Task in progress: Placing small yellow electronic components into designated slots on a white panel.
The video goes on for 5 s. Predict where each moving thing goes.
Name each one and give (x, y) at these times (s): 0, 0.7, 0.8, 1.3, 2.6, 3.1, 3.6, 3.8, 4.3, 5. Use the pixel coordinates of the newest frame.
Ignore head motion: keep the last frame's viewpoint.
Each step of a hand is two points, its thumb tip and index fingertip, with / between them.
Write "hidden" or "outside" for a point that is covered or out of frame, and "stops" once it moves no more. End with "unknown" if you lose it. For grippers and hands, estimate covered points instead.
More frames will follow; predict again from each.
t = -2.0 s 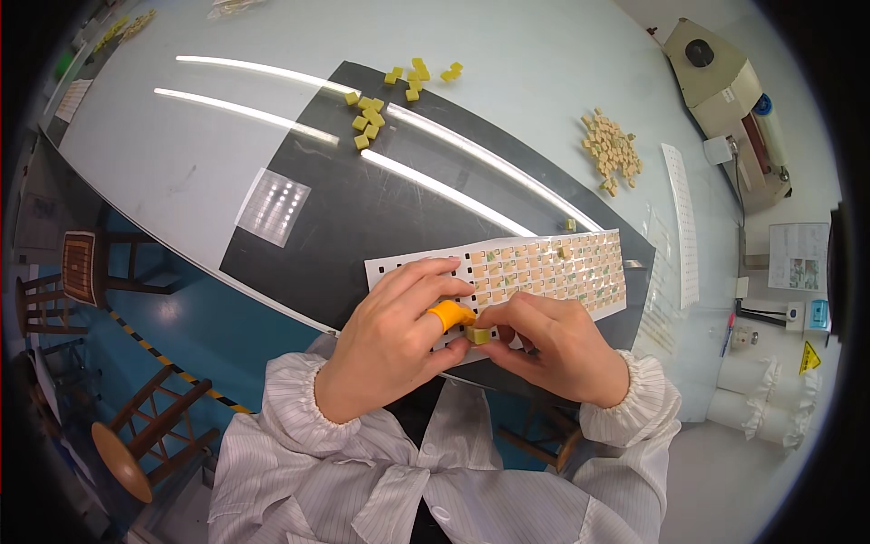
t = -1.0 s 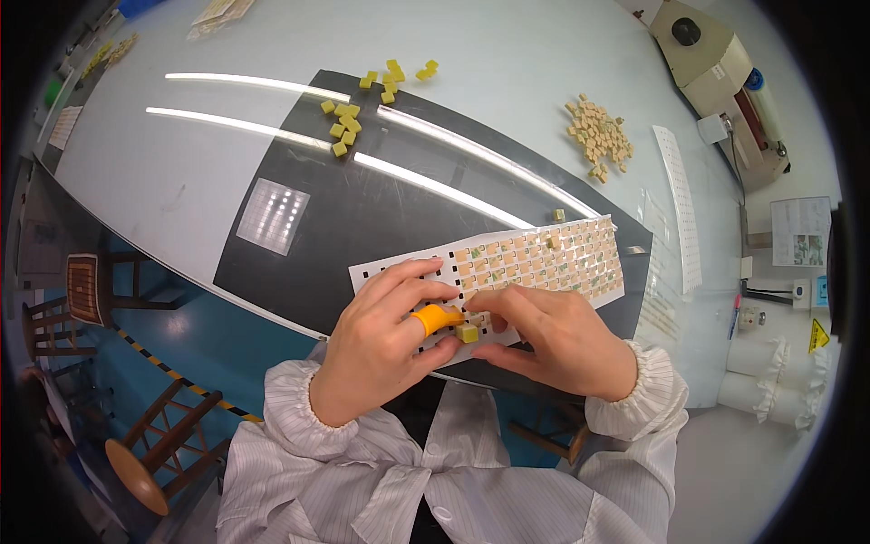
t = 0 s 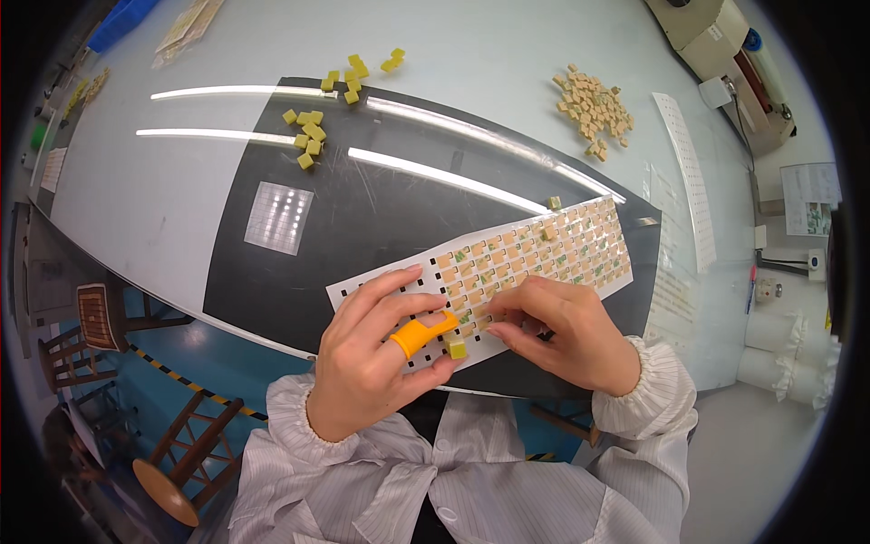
left hand: (444, 355)/(438, 326) (440, 356)/(440, 337) stops
right hand: (497, 333)/(493, 313) (500, 341)/(483, 333) (505, 322)/(500, 304) (496, 337)/(499, 323) (498, 338)/(511, 332) (474, 352)/(484, 353) (473, 354)/(480, 354) (472, 353)/(479, 354) (460, 362)/(475, 346) (471, 368)/(479, 349)

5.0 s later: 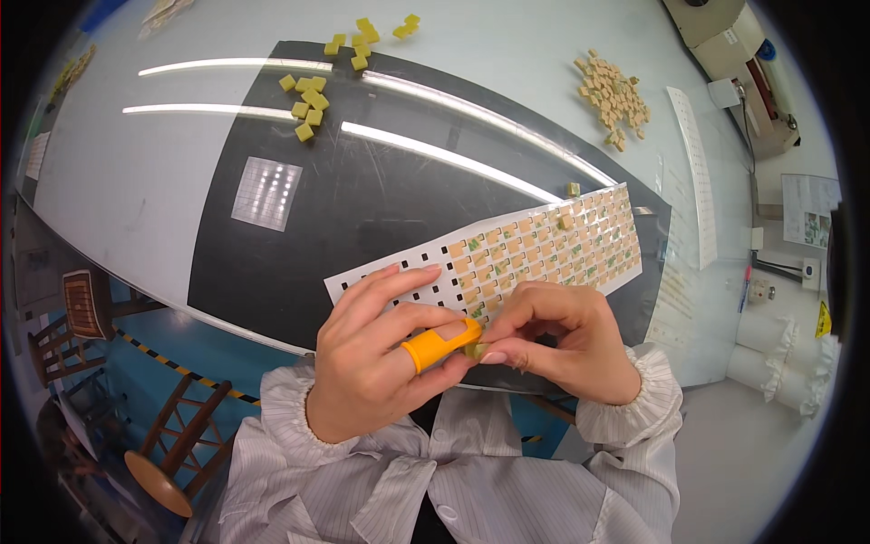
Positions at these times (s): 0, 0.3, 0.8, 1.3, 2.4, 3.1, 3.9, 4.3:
small yellow cube: (474, 351) (473, 353) (472, 351) (471, 351) (472, 352) (472, 352) (509, 306) (569, 172)
right hand: (484, 365)/(493, 344) (484, 344)/(495, 331) (506, 314)/(510, 298) (506, 313)/(509, 299) (483, 350)/(492, 351) (482, 350)/(490, 350) (500, 326)/(518, 314) (488, 324)/(492, 305)

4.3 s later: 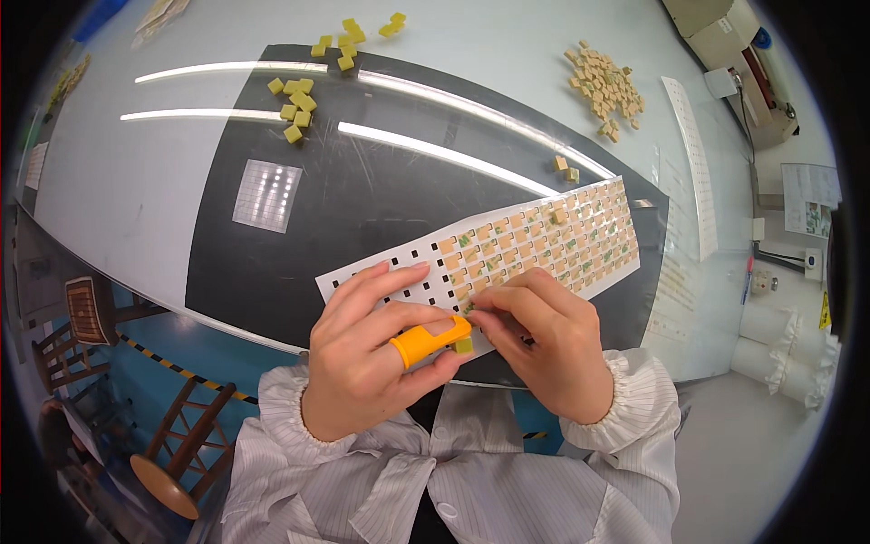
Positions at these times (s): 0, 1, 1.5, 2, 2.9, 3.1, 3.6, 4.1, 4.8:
right hand: (481, 319)/(483, 300) (480, 342)/(484, 341) (475, 345)/(479, 344) (476, 345)/(479, 343) (465, 354)/(479, 338) (470, 351)/(482, 327) (463, 352)/(479, 340) (486, 330)/(487, 315) (490, 340)/(498, 337)

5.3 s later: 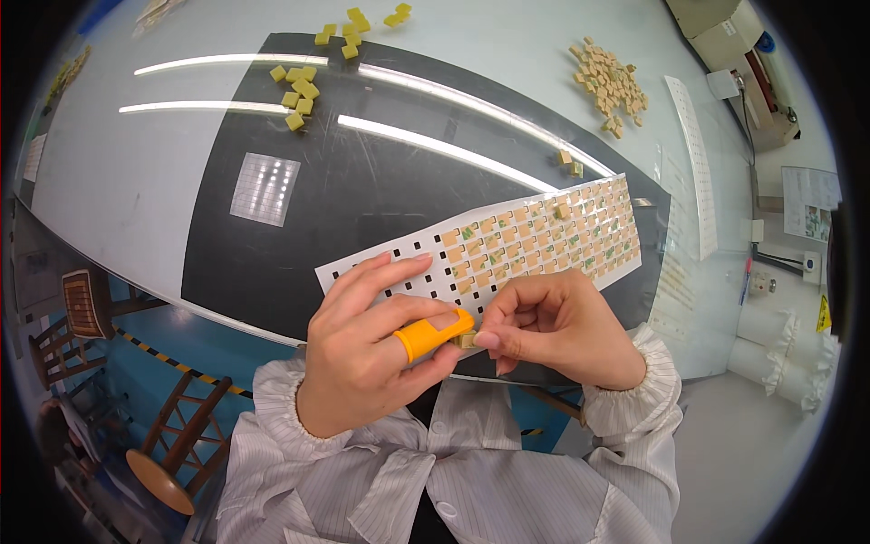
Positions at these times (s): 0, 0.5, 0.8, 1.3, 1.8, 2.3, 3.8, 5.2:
small yellow cube: (466, 340) (466, 340) (497, 303) (544, 240) (537, 198) stops
right hand: (481, 343)/(487, 342) (481, 343)/(484, 341) (469, 347)/(486, 342) (522, 263)/(537, 249) (481, 299)/(486, 283) (480, 298)/(491, 285) (473, 341)/(482, 341) (477, 284)/(482, 267)

